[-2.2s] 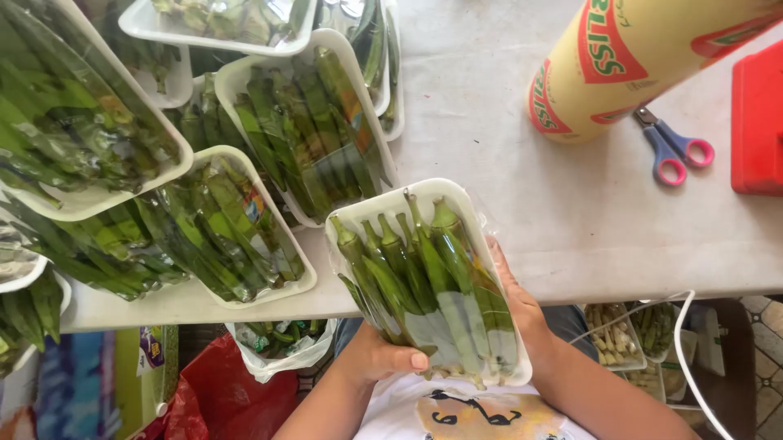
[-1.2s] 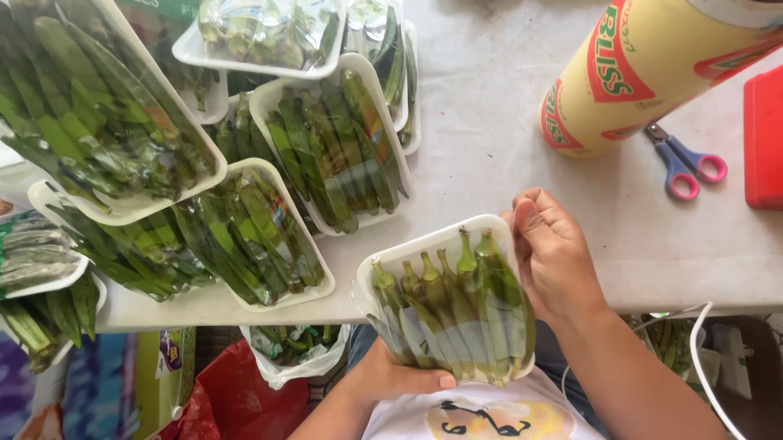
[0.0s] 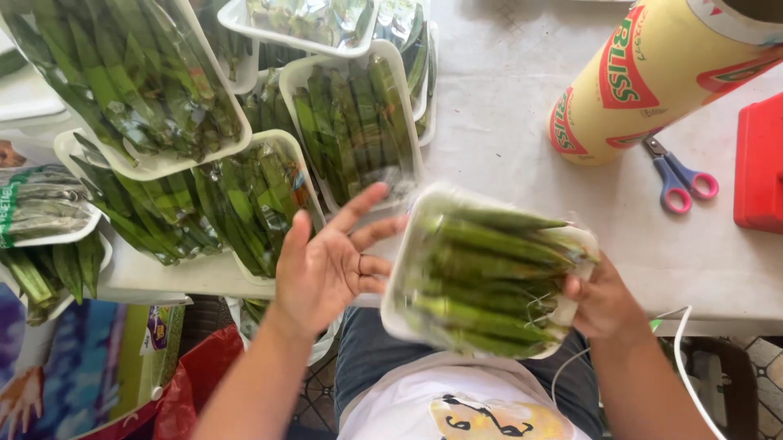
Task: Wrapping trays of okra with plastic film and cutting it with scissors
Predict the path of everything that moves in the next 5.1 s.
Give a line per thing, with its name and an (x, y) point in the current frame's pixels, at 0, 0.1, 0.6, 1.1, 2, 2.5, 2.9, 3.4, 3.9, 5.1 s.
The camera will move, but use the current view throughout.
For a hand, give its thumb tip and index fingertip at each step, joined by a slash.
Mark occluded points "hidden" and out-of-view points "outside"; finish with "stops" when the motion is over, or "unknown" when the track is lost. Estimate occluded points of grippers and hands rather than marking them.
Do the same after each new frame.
film-wrapped white tray of okra: (487, 275) (476, 245) (411, 260) (417, 262) (428, 281) (431, 281) (435, 275) (438, 275) (435, 294) (447, 283)
left hand: (301, 212)/(384, 191) (319, 281)/(383, 205) (339, 260)/(376, 239) (358, 264)/(400, 245) (402, 292)/(391, 268) (408, 296)/(405, 266) (416, 301)/(396, 275) (410, 289)/(408, 267) (394, 302)/(411, 268) (403, 267)/(421, 235)
right hand: (570, 288)/(546, 238) (543, 293)/(533, 237) (503, 296)/(489, 279) (526, 304)/(524, 309) (481, 265)/(498, 271) (531, 235)/(532, 247) (523, 249)/(513, 248) (552, 234)/(554, 250) (525, 251)/(528, 265) (484, 240)/(474, 231)

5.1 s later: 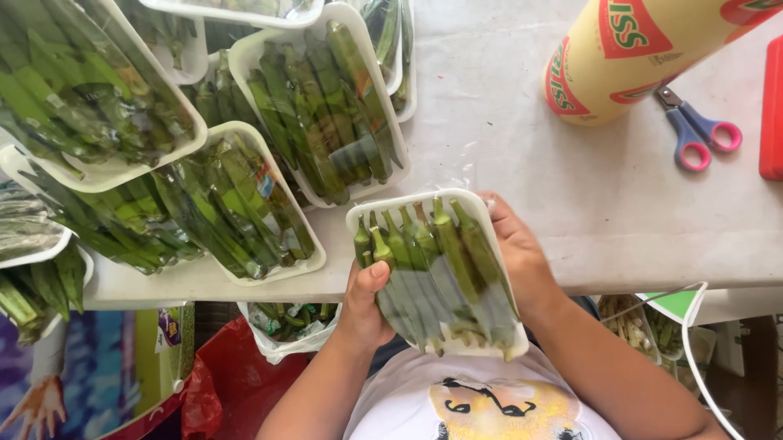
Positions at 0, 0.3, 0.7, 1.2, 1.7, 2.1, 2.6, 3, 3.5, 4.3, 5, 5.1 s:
film-wrapped white tray of okra: (437, 273) (436, 274) (440, 278) (445, 294) (398, 245) (394, 257) (393, 241) (400, 245) (411, 265) (476, 292) (576, 243) (576, 211)
left hand: (388, 260)/(406, 222) (389, 265)/(407, 230) (404, 276)/(410, 261) (403, 284)/(414, 254) (329, 240)/(370, 220) (323, 249)/(364, 217) (327, 247)/(365, 219) (341, 247)/(369, 216) (336, 250)/(384, 220) (449, 340)/(453, 263) (610, 320)/(608, 222) (617, 224)/(632, 209)
right hand: (474, 224)/(463, 214) (500, 219)/(485, 206) (522, 184)/(517, 194) (457, 205)/(467, 221) (547, 272)/(521, 274) (503, 324)/(498, 326) (527, 267)/(524, 284) (510, 263)/(517, 245) (490, 294)/(487, 297) (562, 312)/(576, 173) (657, 182)/(691, 137) (714, 166)/(737, 138)

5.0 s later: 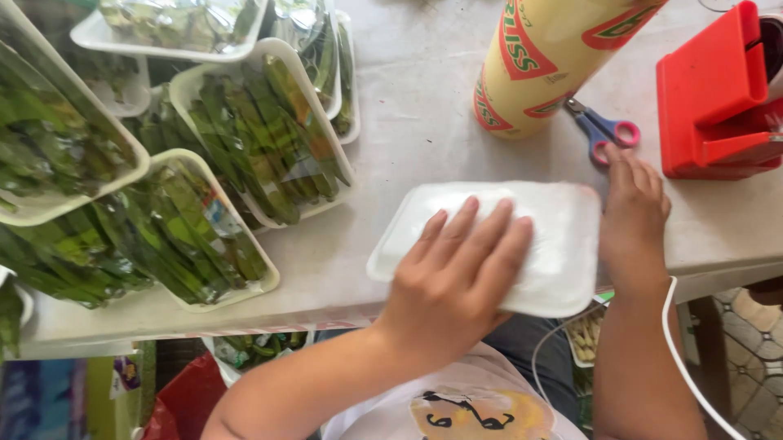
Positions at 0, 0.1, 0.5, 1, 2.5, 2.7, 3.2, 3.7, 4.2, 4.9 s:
film-wrapped white tray of okra: (492, 244) (499, 217) (491, 206) (449, 193) stops
red tape dispenser: (724, 100) (724, 100) (730, 98) (659, 119) (640, 122) stops
left hand: (526, 311)/(525, 225) (539, 227)/(549, 213) (585, 299)/(615, 235) (551, 216)/(540, 168) (669, 198)/(668, 222) (673, 193)/(671, 206) (494, 266)/(512, 236) (397, 302)/(397, 239) (396, 280)/(390, 227) (503, 234)/(484, 175)
right hand: (585, 189)/(608, 148) (626, 172)/(641, 147) (707, 156)/(773, 155) (639, 188)/(706, 178) (716, 355)/(705, 369) (679, 349)/(677, 362) (589, 314)/(585, 331) (531, 239)/(550, 249) (522, 230)/(536, 236) (515, 222)/(542, 236)

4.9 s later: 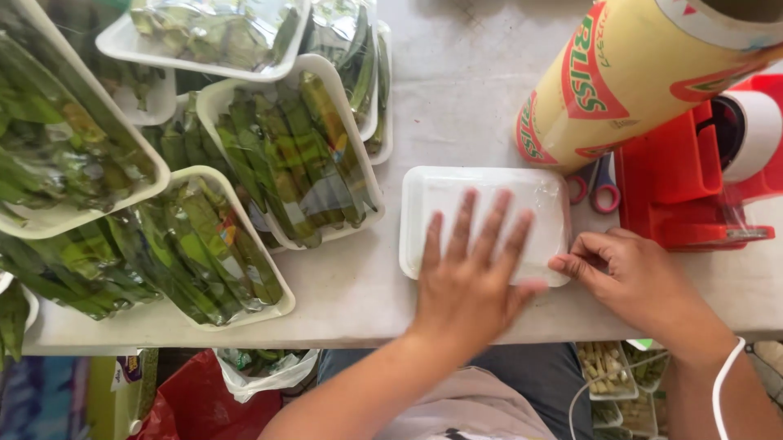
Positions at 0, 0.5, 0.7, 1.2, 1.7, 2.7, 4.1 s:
film-wrapped white tray of okra: (485, 226) (485, 226) (485, 226) (485, 226) (485, 226) (485, 226) (458, 286)
left hand: (549, 284)/(531, 215) (523, 264)/(505, 200) (520, 267)/(503, 203) (682, 290)/(663, 216) (688, 249)/(681, 223) (745, 260)/(732, 285) (366, 328)/(384, 248)
right hand: (553, 261)/(581, 278) (559, 263)/(593, 282) (577, 249)/(596, 271) (772, 213)/(760, 219) outside outside (523, 224)/(553, 252)

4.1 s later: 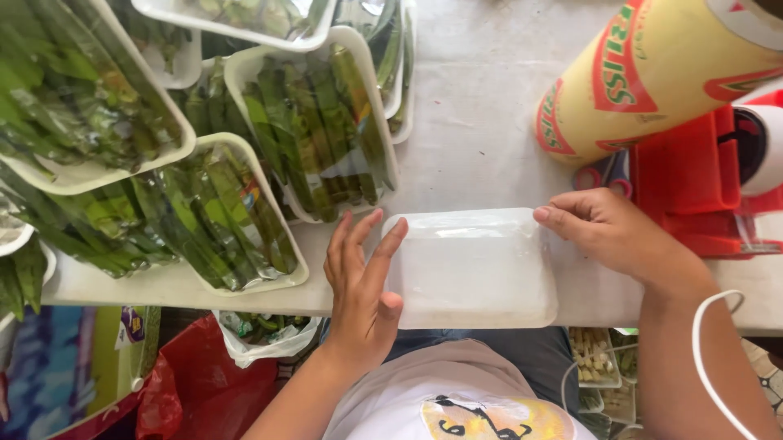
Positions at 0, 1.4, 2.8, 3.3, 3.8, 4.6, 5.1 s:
film-wrapped white tray of okra: (470, 268) (466, 267) (590, 169) outside outside stops
yellow roll of plastic film: (648, 73) (648, 73) (648, 73) (648, 73) (648, 73) (672, 24) (451, 220)
blue and pink scissors: (608, 175) (608, 175) (608, 175) (608, 175) (608, 175) (608, 175) (645, 136)
red tape dispenser: (707, 181) (707, 181) (707, 181) (707, 181) (707, 181) (743, 147) (781, 115)
left hand: (389, 299)/(405, 226) (523, 292)/(503, 209) (350, 297)/(354, 268) unknown
right hand: (538, 211)/(565, 240) (525, 226)/(561, 251) (612, 263)/(742, 148) outside outside (717, 186)/outside (592, 182)/(608, 162)

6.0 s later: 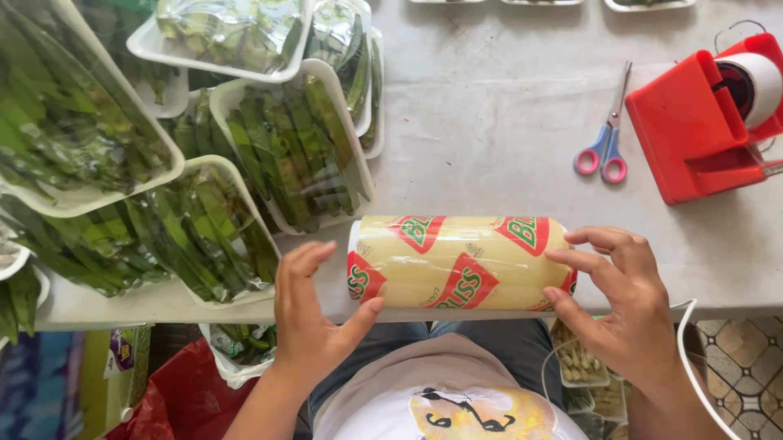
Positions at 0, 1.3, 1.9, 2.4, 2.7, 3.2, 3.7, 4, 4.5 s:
yellow roll of plastic film: (460, 263) (469, 249) (463, 250) (459, 253) (461, 252) (467, 263) (468, 263) (465, 266) (463, 242)
unwrapped white tray of okra: outside outside outside outside (479, 71) (479, 71) (473, 73) (472, 73) (499, 66)
left hand: (375, 301)/(329, 249) (459, 246)/(482, 242) (451, 247)/(465, 251) (464, 256)/(461, 255) (475, 261)/(468, 263) (467, 278)/(481, 283) (477, 286)/(481, 291) (474, 304)/(482, 306) (482, 295)/(482, 295)
right hand: (552, 287)/(553, 254) (538, 82)/(521, 90) (476, 5)/(471, 6) (485, 57)/(494, 53) (542, 123)/(539, 118) (529, 56)/(518, 60) (513, 35)/(504, 47) (513, 39)/(503, 47) (559, 33)/(542, 36)

